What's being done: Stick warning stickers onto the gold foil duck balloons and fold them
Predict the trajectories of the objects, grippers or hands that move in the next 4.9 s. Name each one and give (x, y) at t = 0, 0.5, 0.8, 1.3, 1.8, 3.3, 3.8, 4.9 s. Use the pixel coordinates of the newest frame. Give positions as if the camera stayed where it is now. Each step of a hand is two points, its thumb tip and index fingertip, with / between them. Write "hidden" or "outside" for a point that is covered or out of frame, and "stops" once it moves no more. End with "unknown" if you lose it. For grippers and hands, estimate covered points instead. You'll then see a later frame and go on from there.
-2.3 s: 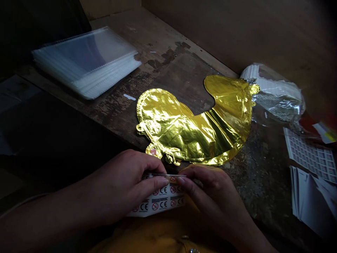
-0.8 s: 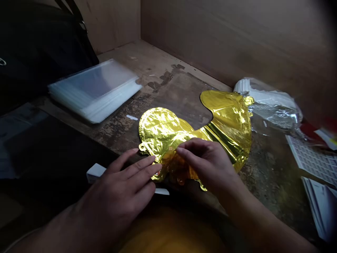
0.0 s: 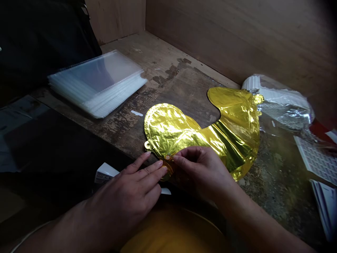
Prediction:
warning sticker sheet: (106, 174) (106, 174) (106, 173) (107, 174) (82, 179) (120, 151) (173, 204) (140, 231)
gold foil duck balloon: (200, 139) (200, 139) (200, 139) (200, 139) (203, 142) (236, 119) (238, 110) (238, 110)
left hand: (156, 190)/(156, 194) (156, 191)/(157, 194) (158, 192)/(158, 194) (158, 189)/(158, 194) (139, 185)/(144, 192) (162, 178)/(162, 185) (174, 198)/(168, 202) (168, 200)/(160, 200)
right hand: (172, 158)/(174, 164) (170, 158)/(172, 168) (169, 160)/(175, 167) (189, 148)/(186, 146) (175, 166)/(174, 170) (271, 103)/(272, 101) (182, 200)/(186, 209) (182, 205)/(171, 203)

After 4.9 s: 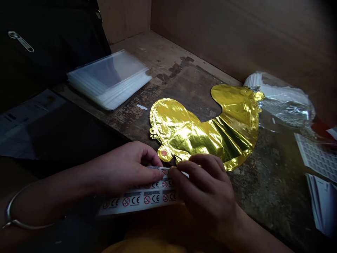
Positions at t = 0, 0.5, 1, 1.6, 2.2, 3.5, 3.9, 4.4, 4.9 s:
warning sticker sheet: (145, 195) (168, 178) (162, 169) (163, 169) (166, 168) (165, 171) (173, 180) (175, 174) (172, 174)
gold foil duck balloon: (200, 137) (200, 137) (200, 137) (200, 137) (200, 137) (203, 132) (203, 131) (198, 131) (196, 129)
left hand: (167, 175)/(161, 177) (152, 168)/(154, 175) (153, 164)/(153, 171) (157, 164)/(157, 168) (161, 162)/(162, 163) (150, 161)/(153, 166) (163, 165)/(164, 169) (167, 164)/(166, 170) (169, 167)/(167, 168)
right hand: (179, 177)/(170, 177) (191, 145)/(192, 149) (175, 143)/(178, 150) (172, 144)/(174, 151) (174, 146)/(177, 147) (170, 150)/(174, 156) (182, 125)/(186, 139) (187, 150)/(180, 148) (176, 160)/(176, 142)

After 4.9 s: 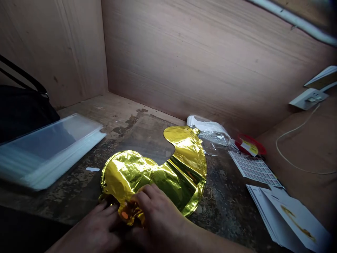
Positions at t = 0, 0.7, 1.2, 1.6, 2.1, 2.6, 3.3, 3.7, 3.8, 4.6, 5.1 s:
gold foil duck balloon: (153, 179) (153, 177) (187, 149) (184, 144) stops
left hand: (126, 246)/(125, 247) (115, 244)/outside (117, 237)/(121, 249) outside outside/(112, 245) outside outside outside outside outside outside
right hand: (133, 231)/(133, 204) (160, 184)/(160, 189) (197, 138)/(198, 136) outside (140, 251)/outside (134, 248)/(129, 243) (132, 252)/(126, 243) outside outside outside outside

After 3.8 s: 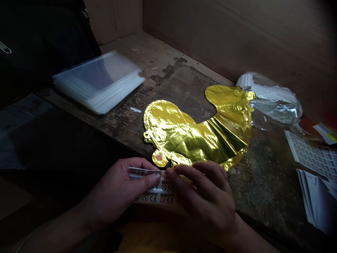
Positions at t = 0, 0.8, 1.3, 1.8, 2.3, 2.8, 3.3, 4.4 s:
warning sticker sheet: (159, 188) (159, 189) (165, 193) (169, 192) (159, 187) (157, 182) (115, 154) (113, 154)
left hand: (163, 174)/(159, 177) (161, 173)/(157, 177) (164, 176)/(160, 181) (167, 178)/(162, 184) (163, 173)/(156, 181) (146, 177)/(155, 183) (146, 170)/(158, 174) (147, 169)/(158, 174)
right hand: (182, 184)/(170, 175) (180, 181)/(170, 179) (174, 179)/(174, 190) (179, 176)/(176, 173) (181, 182)/(172, 181) (181, 139)/(183, 145) (169, 145)/(170, 152) (165, 146)/(167, 155)

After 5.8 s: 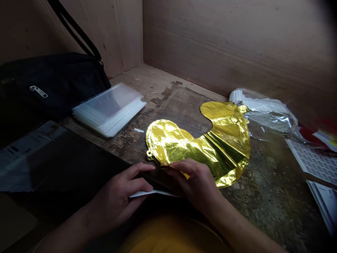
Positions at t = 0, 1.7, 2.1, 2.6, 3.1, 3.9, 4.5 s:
warning sticker sheet: (155, 193) hidden (182, 203) (176, 201) (166, 199) (162, 197) (173, 192)
gold foil duck balloon: (195, 151) (224, 126) (225, 120) stops
right hand: (170, 170)/(168, 173) (247, 118)/(250, 116) (191, 216)/(186, 192) (192, 187)/(190, 179) (181, 183)/(176, 184) (178, 189)/(173, 184) (190, 164)/(190, 168)

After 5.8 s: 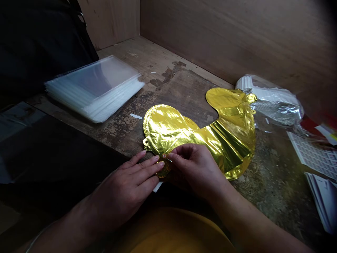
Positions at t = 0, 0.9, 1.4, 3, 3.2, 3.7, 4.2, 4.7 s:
warning sticker sheet: (157, 187) (154, 188) (162, 189) hidden (201, 192) (190, 201) (180, 205) (173, 202)
gold foil duck balloon: (196, 139) (196, 139) (200, 140) (236, 115) (237, 109) stops
right hand: (167, 154)/(170, 162) (168, 179)/(162, 169) (173, 156)/(181, 164) (258, 105)/(252, 108) (230, 178)/(214, 161) (207, 182)/(204, 181) (186, 186)/(181, 186) (185, 189)/(176, 188)

